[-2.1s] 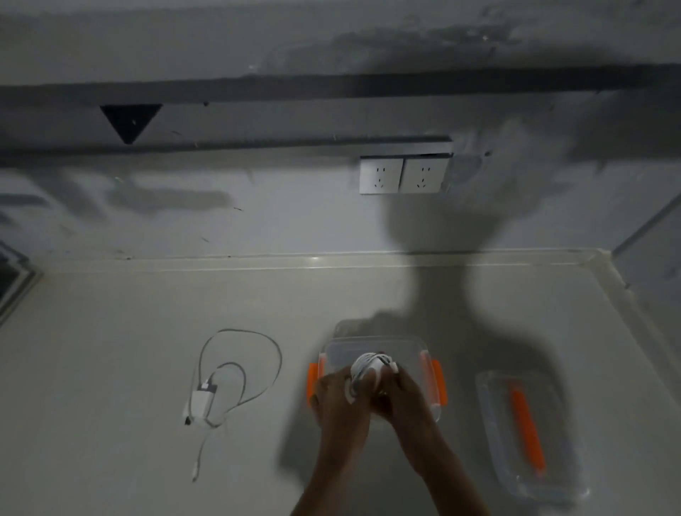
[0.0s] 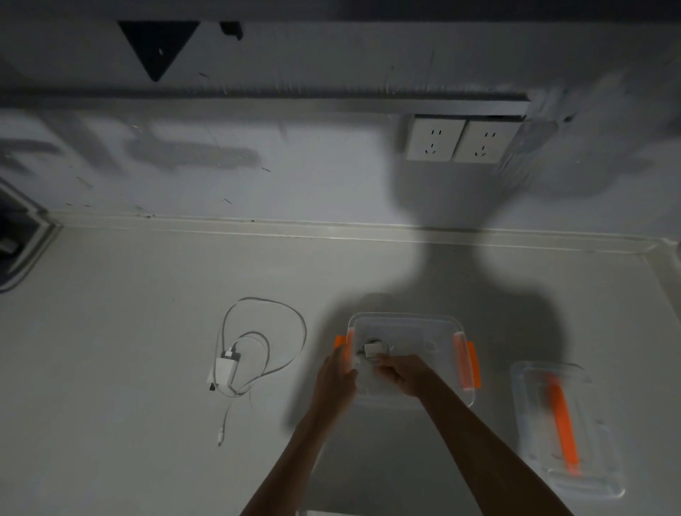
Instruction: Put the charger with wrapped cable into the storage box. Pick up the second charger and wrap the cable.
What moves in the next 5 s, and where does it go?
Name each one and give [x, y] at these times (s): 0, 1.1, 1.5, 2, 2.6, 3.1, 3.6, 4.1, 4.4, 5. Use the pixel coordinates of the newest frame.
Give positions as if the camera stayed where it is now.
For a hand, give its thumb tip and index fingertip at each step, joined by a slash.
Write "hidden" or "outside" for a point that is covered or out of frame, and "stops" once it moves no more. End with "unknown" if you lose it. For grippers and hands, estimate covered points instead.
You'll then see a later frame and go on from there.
white charger with long cable: [223, 372] [191, 367] [155, 308] hidden hidden hidden hidden hidden hidden hidden
left hand: [355, 367]/[351, 334] [204, 367]/[203, 355] [186, 307]/[193, 269] unknown
right hand: [376, 365]/[379, 363] [211, 348]/[231, 320] [205, 273]/[189, 285] [407, 258]/[354, 323] unknown

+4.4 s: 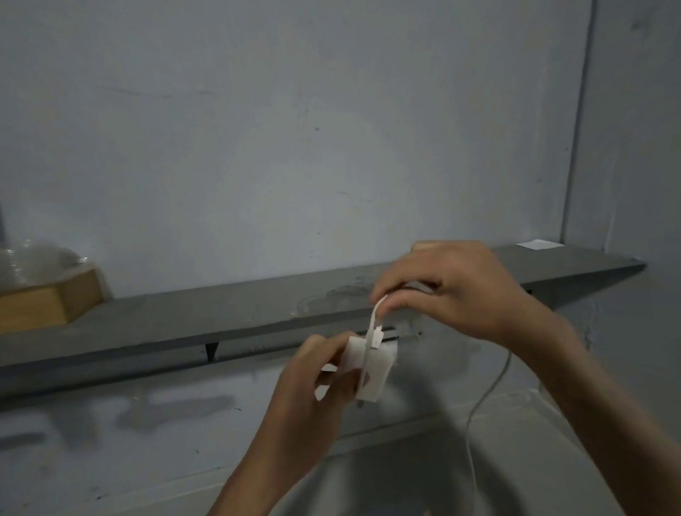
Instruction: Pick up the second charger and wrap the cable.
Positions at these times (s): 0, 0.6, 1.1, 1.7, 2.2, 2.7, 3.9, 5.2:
white charger with long cable: [369, 367] [313, 258] [398, 341] [354, 299] [391, 382] [325, 336] [322, 392] [364, 390]
left hand: [359, 376]/[377, 351] [310, 257]/[309, 252] [385, 347]/[404, 318] [347, 296]/[347, 287] [401, 405]/[397, 358] [315, 332]/[320, 316] [317, 386]/[327, 376] [364, 390]/[369, 368]
right hand: [376, 300]/[370, 297] [339, 418]/[328, 430] [392, 258]/[393, 252] [376, 391]/[372, 406] [395, 330]/[396, 347] [371, 434]/[360, 441] [349, 416]/[337, 400] [383, 397]/[373, 381]

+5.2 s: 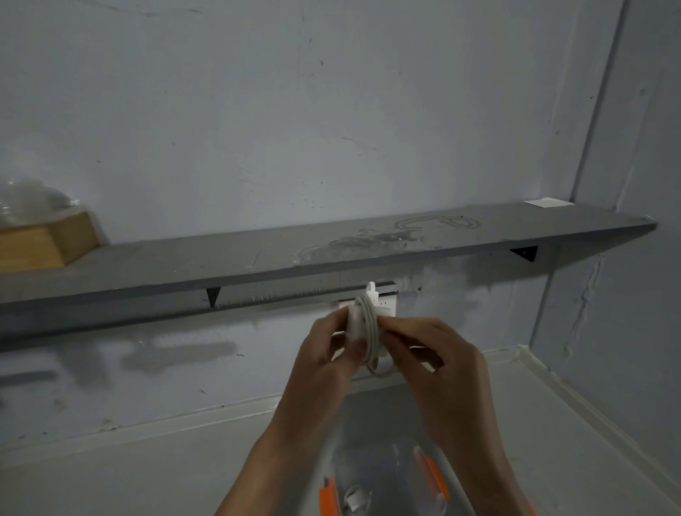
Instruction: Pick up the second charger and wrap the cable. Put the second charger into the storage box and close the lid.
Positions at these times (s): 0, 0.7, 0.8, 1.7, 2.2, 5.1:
white charger with long cable: [368, 331] [358, 350] [355, 348] [346, 384] [297, 430] hidden
left hand: [368, 332]/[373, 312] [357, 360]/[375, 351] [352, 362]/[372, 352] [331, 395]/[343, 374] [273, 446]/[276, 417] unknown
right hand: [388, 338]/[379, 321] [374, 346]/[358, 317] [365, 356]/[355, 322] [313, 345]/[317, 342] [305, 386]/[290, 371] unknown

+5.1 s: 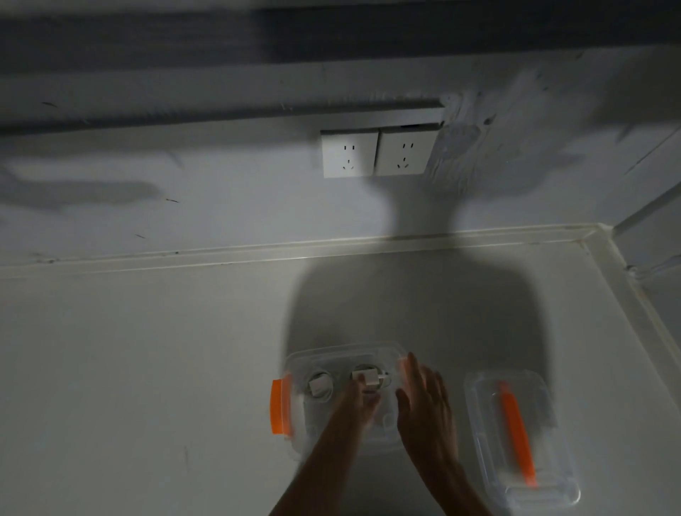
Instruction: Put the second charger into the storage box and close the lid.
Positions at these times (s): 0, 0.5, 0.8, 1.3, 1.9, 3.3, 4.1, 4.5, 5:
clear lid with orange handle: [519, 436] [519, 436] [519, 436] [519, 436] [526, 444] [325, 369] [357, 402] [344, 397] [342, 386]

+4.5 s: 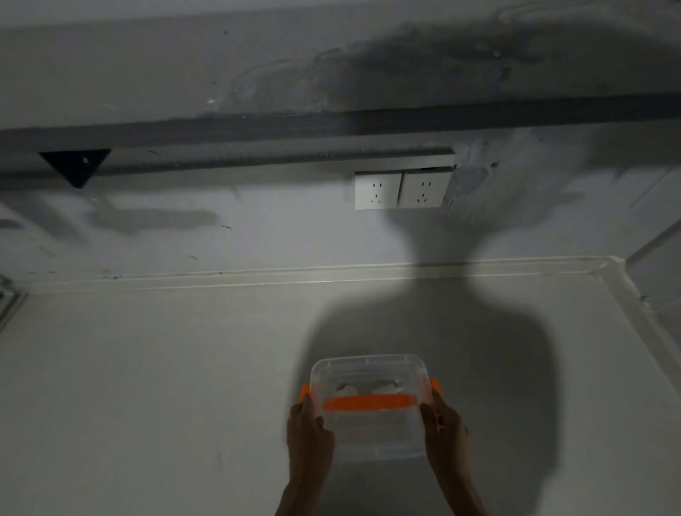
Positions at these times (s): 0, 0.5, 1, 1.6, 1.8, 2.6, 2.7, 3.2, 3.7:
left hand: [314, 431]/[309, 388] [309, 420]/[305, 375] [358, 374]/[347, 345] [321, 371]/[280, 348] [333, 416]/[314, 388] [316, 414]/[309, 390] [316, 413]/[308, 389] [319, 419]/[305, 390] [359, 438]/[351, 403]
right hand: [426, 406]/[432, 383] [426, 402]/[436, 385] [374, 371]/[392, 340] [422, 381]/[448, 353] [420, 416]/[428, 392] [422, 408]/[420, 402] [419, 410]/[427, 391] [425, 416]/[435, 386] [394, 436]/[393, 402]

